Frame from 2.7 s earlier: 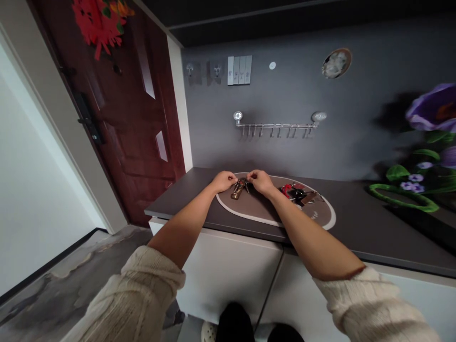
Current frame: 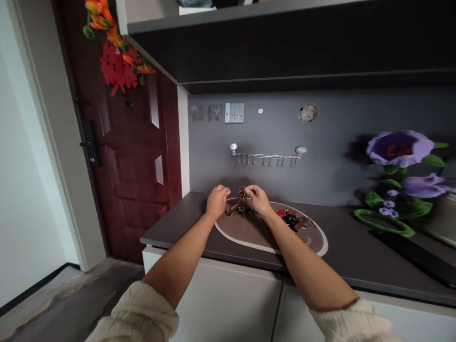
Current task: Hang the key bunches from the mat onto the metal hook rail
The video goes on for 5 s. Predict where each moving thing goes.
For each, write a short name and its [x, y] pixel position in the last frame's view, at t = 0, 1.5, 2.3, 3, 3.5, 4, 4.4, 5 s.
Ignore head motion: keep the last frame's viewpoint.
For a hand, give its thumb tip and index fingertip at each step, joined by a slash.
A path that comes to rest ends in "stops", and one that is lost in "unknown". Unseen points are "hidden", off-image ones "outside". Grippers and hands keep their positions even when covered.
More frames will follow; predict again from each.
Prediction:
key bunch with bronze fob: [236, 204] [234, 176] stops
silver key bunch: [240, 211] [240, 211] [240, 211] [240, 211] [235, 207] [235, 202] stops
left hand: [228, 191]/[231, 193] [228, 190]/[229, 194] [233, 198]/[234, 200] [234, 207]/[235, 209] [234, 203]/[236, 207] unknown
right hand: [246, 189]/[246, 191] [241, 166]/[240, 165] [245, 181]/[246, 179] [244, 204]/[242, 203] [242, 206]/[241, 206] [236, 206]/[238, 205] [235, 203]/[237, 201] [237, 199]/[238, 199]

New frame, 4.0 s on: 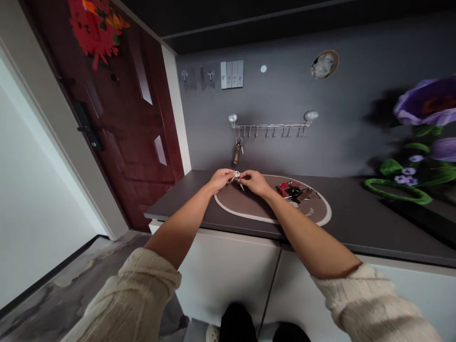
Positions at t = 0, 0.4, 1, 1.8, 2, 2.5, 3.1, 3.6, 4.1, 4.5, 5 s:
silver key bunch: [237, 178] [236, 176] [235, 175] [243, 176] [244, 177] [248, 155] [245, 142] [245, 145] stops
right hand: [238, 181]/[239, 180] [236, 178]/[238, 176] [238, 174]/[239, 174] [246, 167]/[246, 169] [248, 166]/[248, 168] [252, 146]/[250, 148] [249, 133]/[246, 135] [249, 137]/[246, 137] [250, 141]/[248, 140] [250, 162]/[249, 160] [253, 178]/[251, 177]

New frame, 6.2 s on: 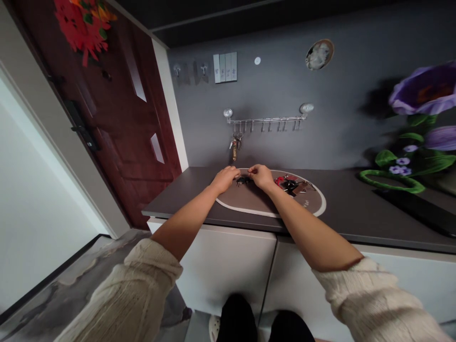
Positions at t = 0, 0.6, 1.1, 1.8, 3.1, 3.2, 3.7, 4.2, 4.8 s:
black-headed key bunch: [240, 180] [238, 177] [240, 175] [246, 161] [246, 138] stops
left hand: [235, 176]/[238, 179] [234, 171]/[237, 174] [235, 169]/[238, 171] [237, 169]/[239, 173] [237, 169]/[238, 173] [237, 169]/[238, 173] [236, 172]/[237, 175] [242, 177]/[240, 177] [248, 182]/[246, 180]
right hand: [250, 174]/[248, 173] [243, 176]/[241, 175] [243, 171]/[243, 173] [250, 156]/[250, 158] [250, 137]/[250, 135] [250, 137]/[250, 136] [253, 142]/[253, 142] [259, 164]/[259, 163] [259, 173]/[256, 172]

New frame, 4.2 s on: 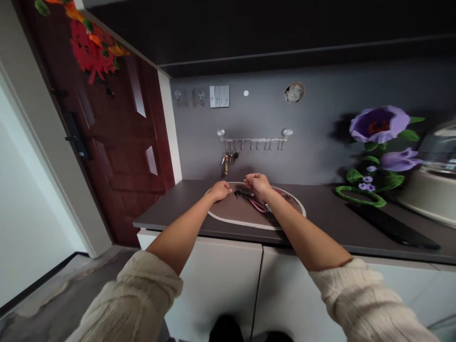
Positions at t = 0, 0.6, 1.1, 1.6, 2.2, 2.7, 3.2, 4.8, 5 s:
black-headed key bunch: [238, 194] [238, 194] [235, 193] [237, 190] [239, 189] [241, 188] [244, 187] [242, 153] [242, 154]
left hand: [232, 191]/[230, 190] [238, 195]/[236, 193] [236, 193]/[235, 189] [237, 187]/[235, 184] [239, 186]/[237, 182] [240, 185]/[243, 185] [239, 185]/[240, 187] stops
right hand: [248, 179]/[247, 177] [247, 187]/[245, 185] [243, 190]/[242, 189] [241, 187]/[240, 188] [242, 184]/[240, 185] [244, 182]/[243, 183] [246, 179]/[246, 181] [247, 149]/[244, 150] [247, 150]/[244, 151]

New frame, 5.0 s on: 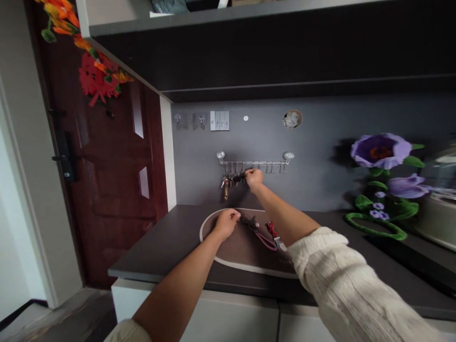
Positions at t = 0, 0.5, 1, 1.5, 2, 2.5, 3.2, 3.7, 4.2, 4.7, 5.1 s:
small silver keys on ring: hidden hidden [246, 223] [246, 223] [246, 223] [243, 219] [247, 213] [250, 214] [252, 214] [255, 205] [257, 187]
left hand: [239, 214]/[241, 218] [239, 215]/[240, 218] [238, 219]/[238, 220] [241, 219]/[239, 218] [245, 218]/[243, 219] [241, 212]/[242, 213] [243, 206]/[243, 206] [247, 207]/[247, 207] [250, 208]/[249, 207] [245, 208]/[246, 212] [247, 211]/[248, 215]
right hand: [247, 173]/[244, 174] [248, 177]/[245, 178] [252, 188]/[249, 188] [256, 215]/[252, 213] [256, 218]/[251, 216] [255, 217]/[252, 216] [252, 212]/[250, 211] [250, 211]/[250, 211] [252, 209]/[253, 210] [256, 201]/[258, 202] [257, 182]/[258, 183]

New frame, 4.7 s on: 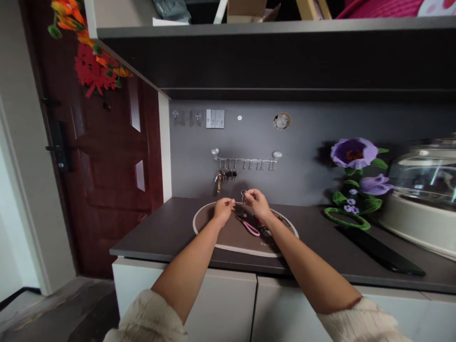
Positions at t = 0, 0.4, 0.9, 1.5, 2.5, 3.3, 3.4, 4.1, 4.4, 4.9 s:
small silver keys on ring: [243, 197] [246, 181] [244, 175] stops
key bunch with pink strap: [249, 226] [249, 226] [249, 226] [249, 226] [249, 226] [248, 224] [248, 223] [246, 217] stops
left hand: [235, 200]/[236, 204] [237, 204]/[238, 207] [238, 204]/[240, 207] [237, 204]/[238, 206] [234, 212]/[238, 211] [237, 215]/[240, 215] [237, 214]/[240, 214] [238, 205]/[238, 202] [238, 203]/[237, 200] [240, 202]/[239, 199]
right hand: [245, 193]/[247, 195] [247, 177]/[248, 178] [246, 170]/[247, 169] [246, 174]/[247, 173] [248, 198]/[247, 195] [250, 209]/[245, 208] [249, 210]/[245, 208] [243, 207]/[243, 208] [242, 206]/[241, 205] [244, 203]/[243, 204]

